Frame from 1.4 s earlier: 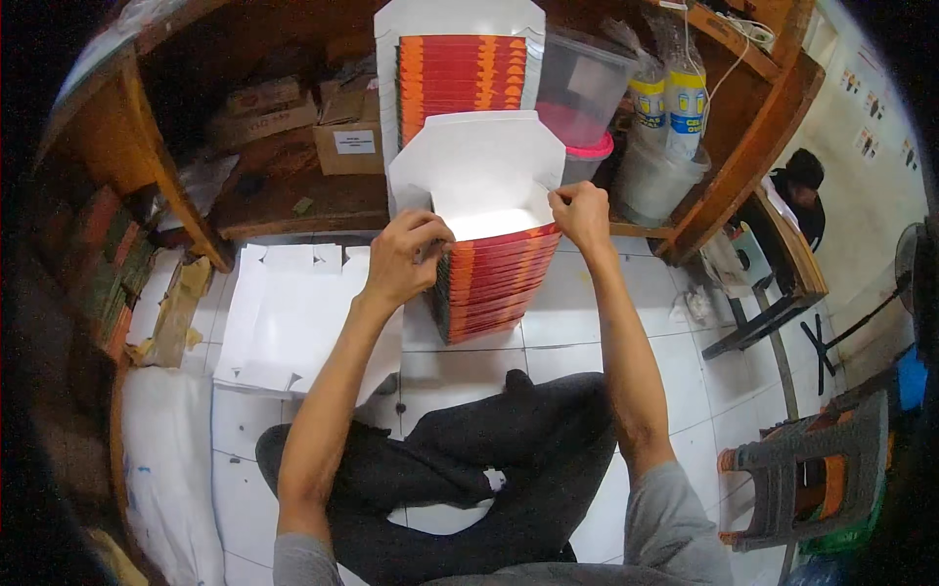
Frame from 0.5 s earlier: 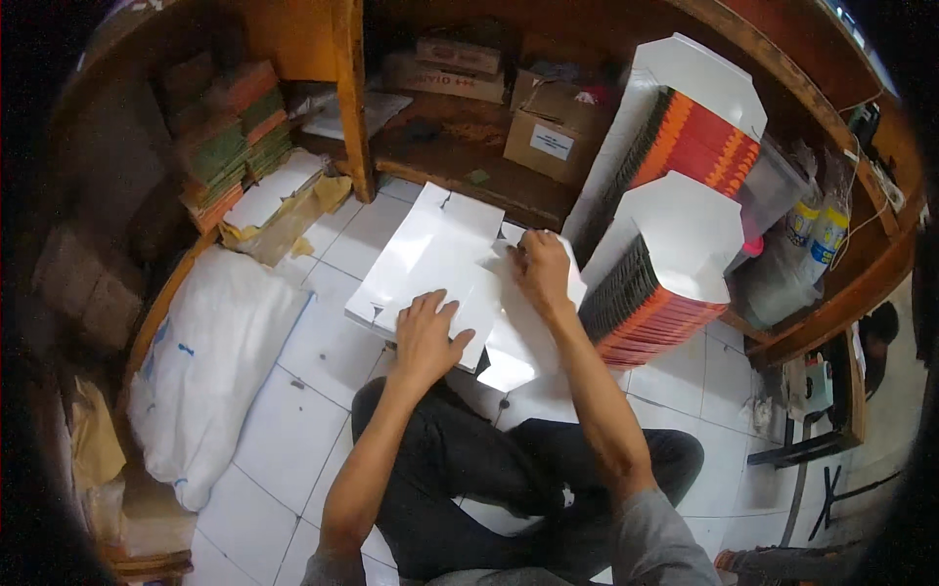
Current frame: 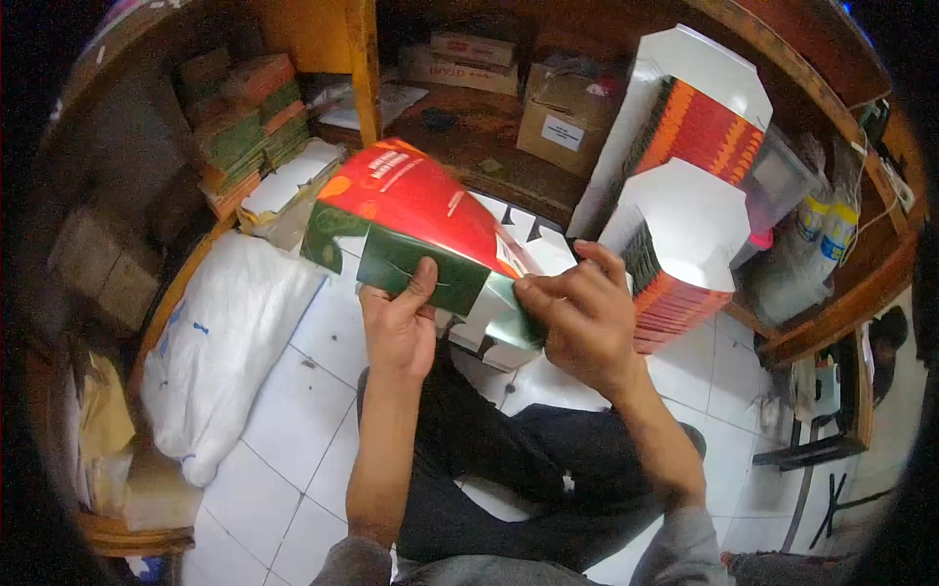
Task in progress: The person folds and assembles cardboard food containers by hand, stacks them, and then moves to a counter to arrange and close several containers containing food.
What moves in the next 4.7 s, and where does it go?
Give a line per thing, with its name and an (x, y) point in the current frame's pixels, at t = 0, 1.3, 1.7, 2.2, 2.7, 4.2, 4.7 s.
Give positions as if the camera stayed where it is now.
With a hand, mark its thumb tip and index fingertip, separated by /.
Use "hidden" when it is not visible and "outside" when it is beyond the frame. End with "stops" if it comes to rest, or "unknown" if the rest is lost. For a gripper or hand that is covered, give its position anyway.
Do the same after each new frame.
red and green cardboard food box with white inside: (425, 234) (483, 299) (475, 325) (477, 318) (458, 313) (479, 287) (470, 292)
left hand: (428, 260)/(416, 235) (538, 302)/(537, 279) (537, 302)/(538, 271) (541, 294)/(539, 265) (540, 313)/(526, 264) (530, 308)/(516, 265) (522, 309)/(523, 279)
right hand: (540, 299)/(530, 284) (586, 227)/(584, 204) (563, 291)/(557, 273) (554, 290)/(542, 257) (472, 248)/(450, 224) (561, 246)/(571, 237) (545, 282)/(544, 279)

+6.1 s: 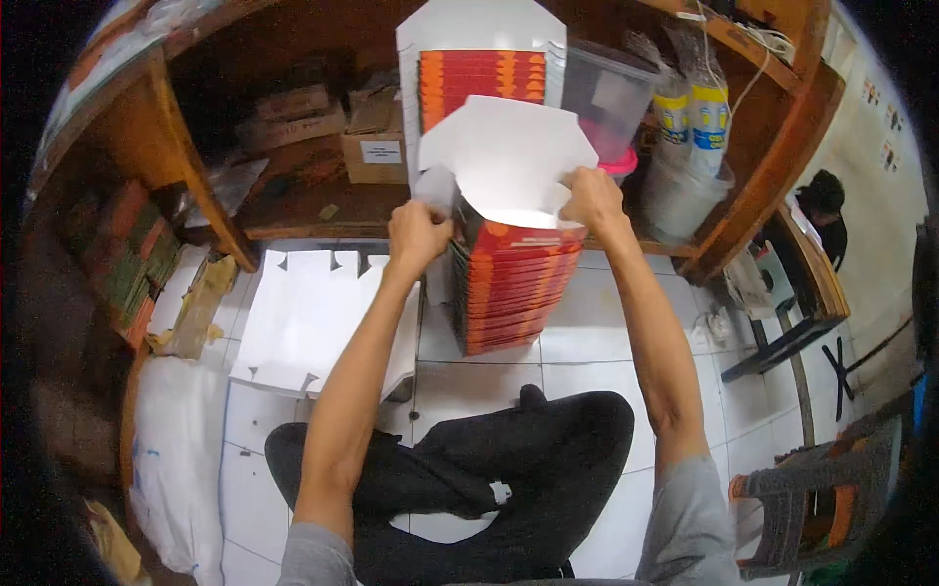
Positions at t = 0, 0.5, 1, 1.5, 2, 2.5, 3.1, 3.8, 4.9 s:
red and green cardboard food box with white inside: (506, 190) (516, 180) (511, 190) (498, 193) (508, 204) (512, 205) (497, 208) stops
red and green cardboard food box with white inside: (315, 322) (315, 322) (315, 322) (315, 322) (315, 322) (315, 322) (315, 322) (311, 324) (294, 358)
left hand: (445, 222)/(437, 219) (449, 220)/(439, 220) (465, 234)/(459, 225) (459, 255)/(455, 245) (459, 252)/(458, 243) (469, 263)/(474, 246) (389, 305)/(379, 278) (345, 365)/(325, 338) (342, 327)/(334, 310)
right hand: (565, 209)/(568, 189) (451, 196)/(467, 183) (467, 223)/(505, 227) (471, 244)/(498, 243) (459, 248)/(489, 255) (579, 199)/(588, 204) (406, 260)/(411, 248) (341, 280)/(331, 265) (362, 348)/(355, 333)

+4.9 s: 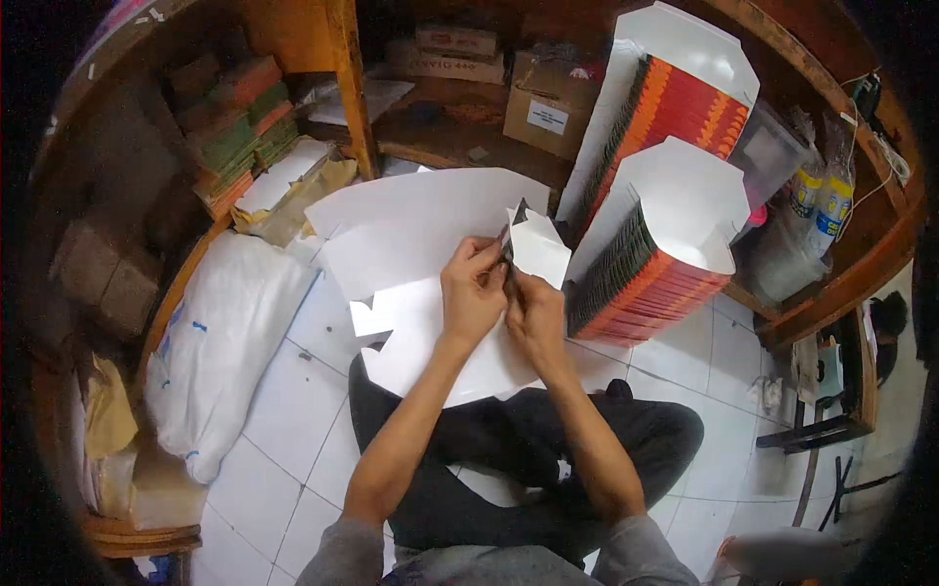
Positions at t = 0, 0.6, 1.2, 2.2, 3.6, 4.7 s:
red and green cardboard food box with white inside: (433, 278) (435, 300) (427, 312) (449, 350) (441, 287) (673, 187)
left hand: (507, 266)/(505, 247) (502, 292)/(503, 260) (505, 293)/(492, 265) (501, 279)/(480, 254) (508, 314)/(501, 290) (614, 200)/(606, 193)
right hand: (512, 292)/(510, 276) (530, 238)/(528, 230) (443, 283)/(435, 255) (543, 261)/(550, 234) (531, 260)/(527, 252) (705, 229)/(710, 212)

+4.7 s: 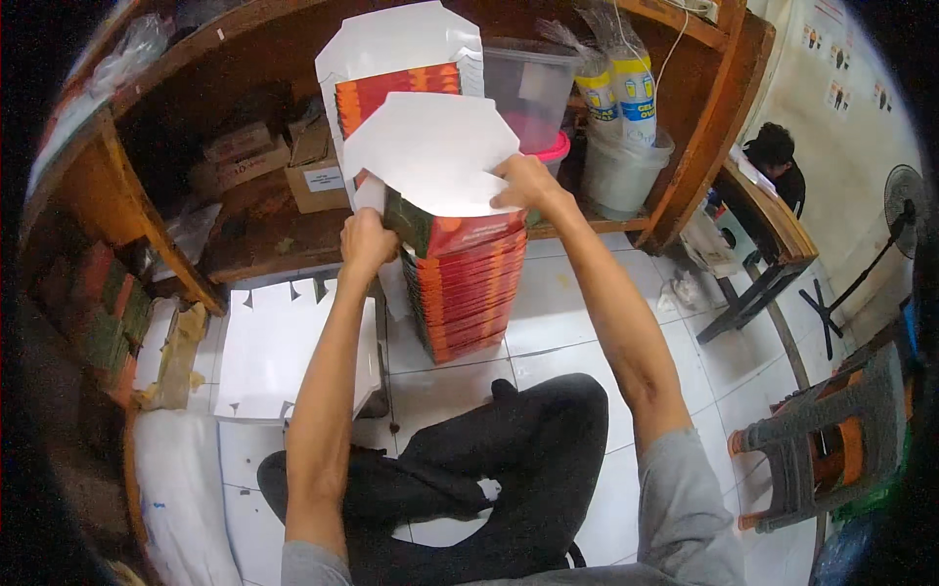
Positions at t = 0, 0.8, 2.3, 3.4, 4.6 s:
red and green cardboard food box with white inside: (443, 183) (471, 189) (454, 202) (445, 205) (445, 205)
left hand: (392, 230)/(385, 226) (405, 230)/(401, 230) (424, 265)/(417, 255) (354, 321)/(340, 295) (318, 381)/(295, 360)
right hand: (499, 201)/(501, 180) (417, 200)/(431, 193) (426, 252)/(455, 250) (396, 273)/(395, 257) (299, 309)/(294, 298)

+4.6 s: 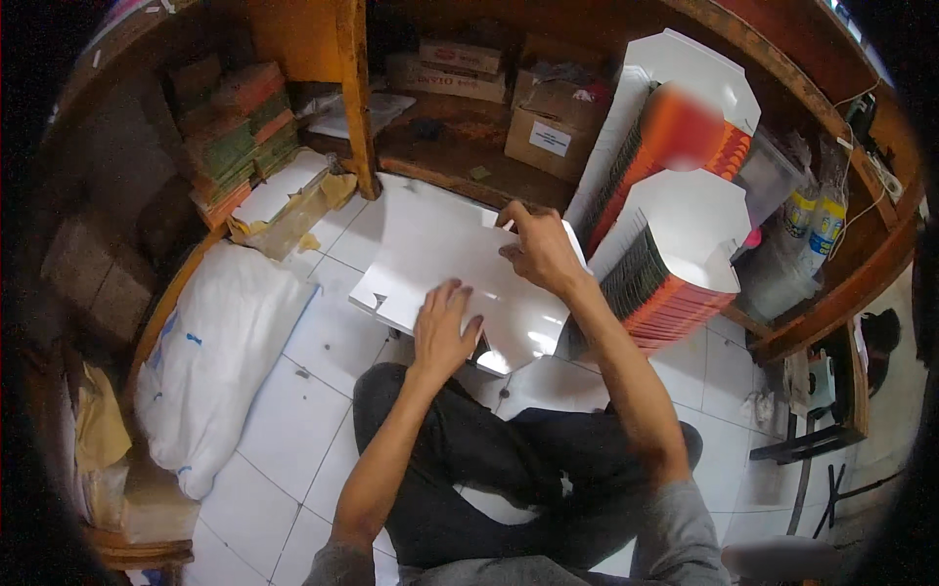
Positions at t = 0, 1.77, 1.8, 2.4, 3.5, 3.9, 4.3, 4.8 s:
red and green cardboard food box with white inside: (467, 278) (452, 317) (454, 320) (438, 336) (429, 273) (441, 286) (454, 303) (455, 304)
left hand: (480, 318)/(469, 286) (514, 327)/(514, 303) (513, 327)/(513, 302) (516, 332)/(511, 308) (511, 290)/(505, 285) (515, 312)/(509, 291) (514, 331)/(523, 300) (508, 335)/(518, 297)
right hand: (509, 245)/(511, 231) (548, 260)/(543, 248) (548, 269)/(542, 259) (443, 301)/(431, 275) (550, 342)/(552, 301) (519, 335)/(519, 322) (537, 269)/(540, 256) (542, 310)/(538, 304)

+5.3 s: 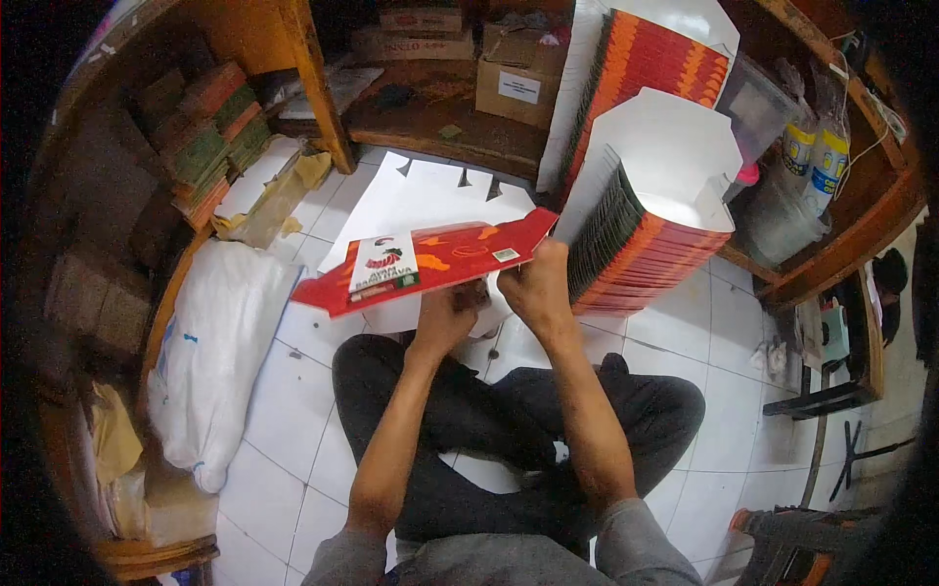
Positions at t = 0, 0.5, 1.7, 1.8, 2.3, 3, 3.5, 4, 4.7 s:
red and green cardboard food box with white inside: (425, 267) (414, 277) (644, 152) (652, 156) (661, 154) (666, 161) (664, 161) (663, 166) (676, 179)
left hand: (469, 300)/(480, 272) (474, 288)/(473, 265) (599, 165)/(593, 160) (602, 163)/(595, 160) (608, 165)/(598, 164) (630, 221)/(627, 203) (627, 218)/(629, 199) (625, 223)/(623, 194) (457, 290)/(448, 264)
right hand: (509, 259)/(496, 237) (475, 274)/(478, 248) (692, 200)/(707, 173) (693, 202)/(709, 176) (627, 148)/(633, 138) (652, 206)/(667, 211) (639, 196)/(666, 216) (659, 181)/(669, 188) (482, 190)/(481, 177)

